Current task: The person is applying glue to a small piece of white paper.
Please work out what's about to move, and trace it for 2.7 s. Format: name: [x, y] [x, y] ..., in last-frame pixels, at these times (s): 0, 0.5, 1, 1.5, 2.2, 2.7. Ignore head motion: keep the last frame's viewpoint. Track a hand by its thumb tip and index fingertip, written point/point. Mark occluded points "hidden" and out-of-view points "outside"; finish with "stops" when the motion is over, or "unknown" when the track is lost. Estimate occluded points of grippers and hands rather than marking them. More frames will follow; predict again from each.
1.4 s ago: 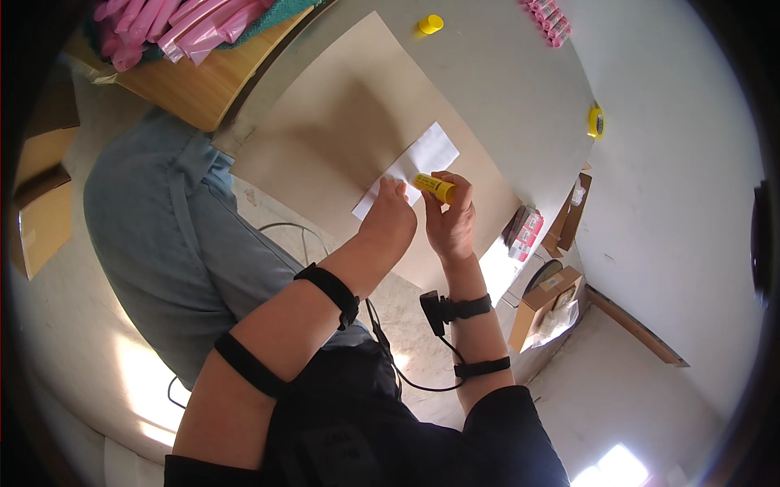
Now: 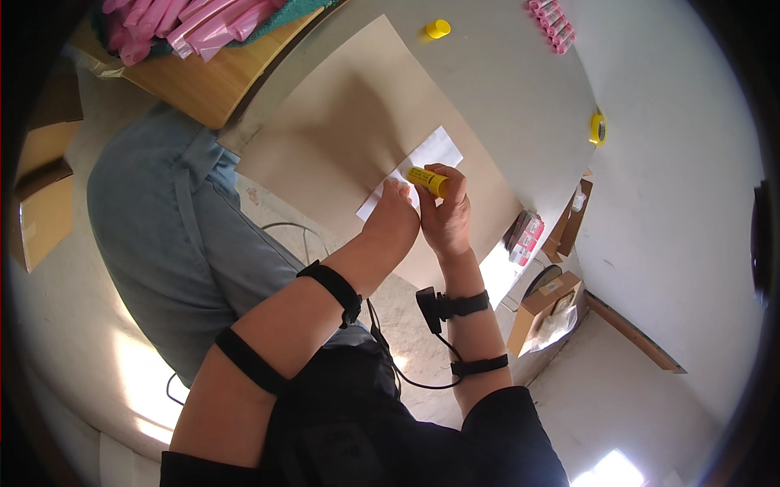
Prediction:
yellow glue stick: [427, 180] [423, 171] [429, 163] [452, 156] [450, 148] [464, 144]
right hand: [424, 183]/[444, 171] [419, 176]/[437, 162] [423, 171]/[442, 156] [443, 156]/[464, 147] [443, 150]/[463, 141] [460, 142]/[479, 139]

